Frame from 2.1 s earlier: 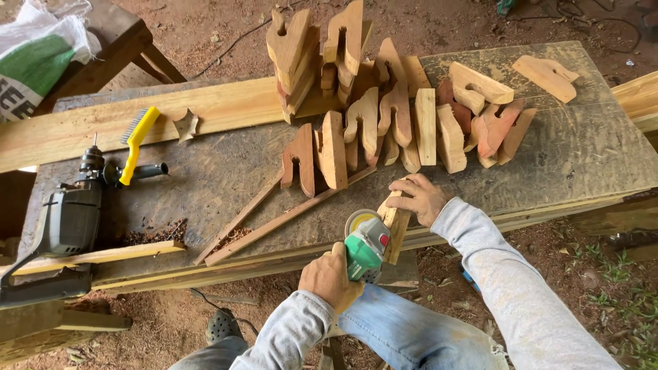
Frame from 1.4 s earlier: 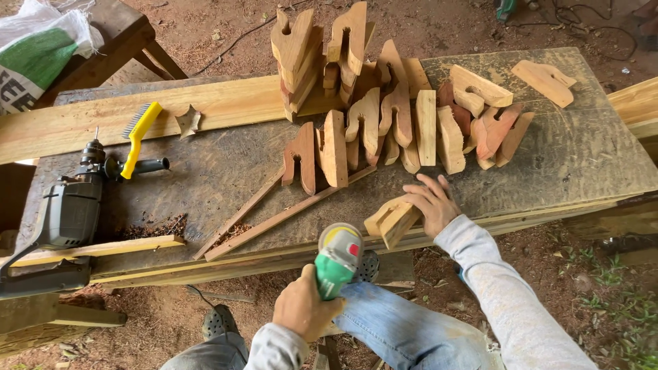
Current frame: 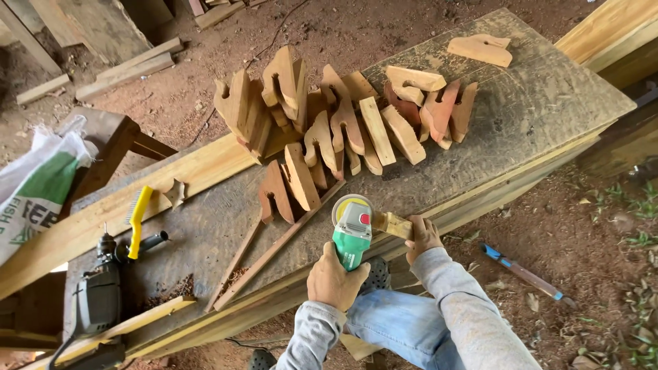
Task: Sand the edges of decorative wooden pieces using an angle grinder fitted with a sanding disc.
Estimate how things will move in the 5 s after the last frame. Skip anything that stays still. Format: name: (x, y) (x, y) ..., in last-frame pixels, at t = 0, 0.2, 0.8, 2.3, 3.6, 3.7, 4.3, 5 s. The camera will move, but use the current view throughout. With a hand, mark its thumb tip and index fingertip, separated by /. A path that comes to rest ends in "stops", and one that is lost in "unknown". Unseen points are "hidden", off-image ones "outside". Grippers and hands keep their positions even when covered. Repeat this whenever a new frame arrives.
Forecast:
green angle grinder with sanding disc: (352, 235) (364, 236) (364, 232) (356, 237) (363, 240) (356, 239) (355, 240) (370, 249)
left hand: (364, 265)/(340, 259) (374, 268)/(351, 262) (382, 260)/(367, 255) (372, 266)/(347, 260) (381, 268)/(364, 260) (377, 265)/(365, 254) (376, 265)/(362, 256) (381, 276)/(361, 268)

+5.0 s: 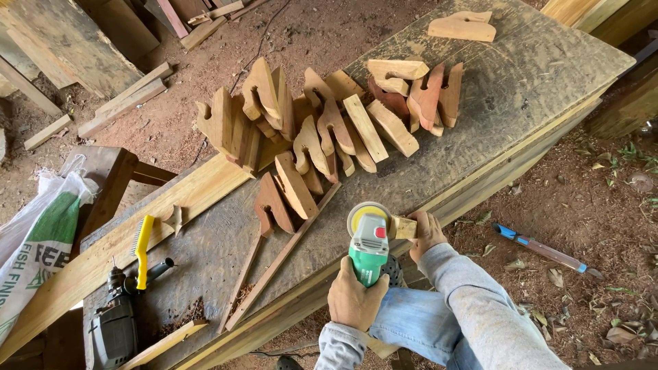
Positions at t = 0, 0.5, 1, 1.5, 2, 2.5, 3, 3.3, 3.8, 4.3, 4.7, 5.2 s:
green angle grinder with sanding disc: (368, 251) (342, 241) (371, 248) (366, 248) (364, 249) (353, 244) (348, 246) (335, 248) (324, 300) (323, 309) (325, 312) (317, 303)
pale notched wooden piece: (402, 228) (394, 225) (402, 226) (399, 226) (398, 225) (397, 226) (400, 226) (398, 225) (398, 216) (396, 218) (387, 211) (377, 212)
left hand: (383, 277)/(361, 271) (366, 263)/(355, 255) (380, 276)/(359, 266) (378, 275)/(356, 265) (377, 277)/(354, 263) (374, 270)/(356, 266) (371, 269)/(358, 260) (358, 267)/(348, 258) (350, 319)/(342, 314) (348, 329)/(339, 322) (350, 332)/(340, 324) (346, 331)/(334, 316)
right hand: (414, 234)/(410, 220) (420, 236)/(409, 219) (414, 232)/(410, 219) (414, 232)/(410, 218) (414, 232)/(409, 218) (417, 232)/(410, 219) (422, 234)/(412, 218) (423, 234)/(412, 217) (405, 248)/(405, 225) (409, 247)/(418, 226) (391, 254)/(386, 208) (383, 249)/(382, 207)

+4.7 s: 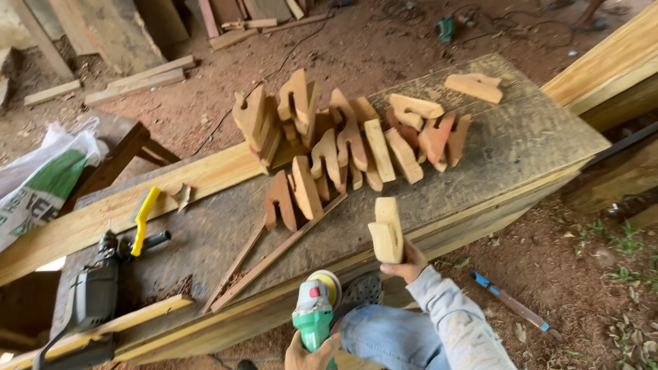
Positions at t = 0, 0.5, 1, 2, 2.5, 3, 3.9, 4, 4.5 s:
green angle grinder with sanding disc: (313, 314) (313, 301) (327, 299) (340, 296) (317, 297) (338, 307) (343, 314) (335, 311) (305, 300)
pale notched wooden piece: (387, 231) (379, 229) (366, 246) (361, 243) (359, 248) (362, 244) (359, 247) stops
left hand: (335, 338)/(324, 330) (338, 332)/(326, 317) (354, 331)/(341, 315) (368, 322)/(349, 305) (349, 322)/(332, 306) (367, 339)/(348, 317) (371, 347)/(349, 322) (367, 342)/(345, 319) (336, 325)/(320, 312)
right hand: (384, 271)/(386, 228) (379, 264)/(384, 225) (364, 281)/(366, 244) (361, 286)/(360, 247) (359, 284)/(361, 247) (361, 275)/(364, 238) (359, 275)/(363, 238) (357, 280)/(361, 241) (360, 282)/(356, 245)

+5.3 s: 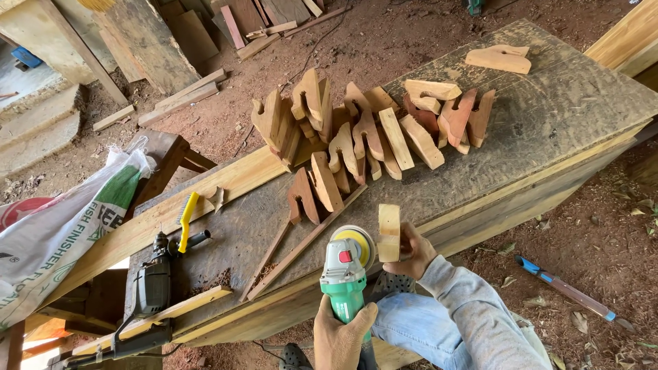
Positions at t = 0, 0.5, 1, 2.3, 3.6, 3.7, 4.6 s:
green angle grinder with sanding disc: (343, 281) (347, 286) (337, 289) (348, 283) (326, 293) (327, 295) (354, 289)
left hand: (372, 308)/(357, 293) (376, 313)/(362, 296) (366, 314)/(352, 299) (379, 307)/(359, 290) (354, 313)/(339, 305) (354, 316)/(341, 307) (382, 318)/(364, 300)
right hand: (388, 272)/(387, 236) (387, 264)/(389, 227) (390, 260)/(391, 223) (381, 275)/(377, 239) stops

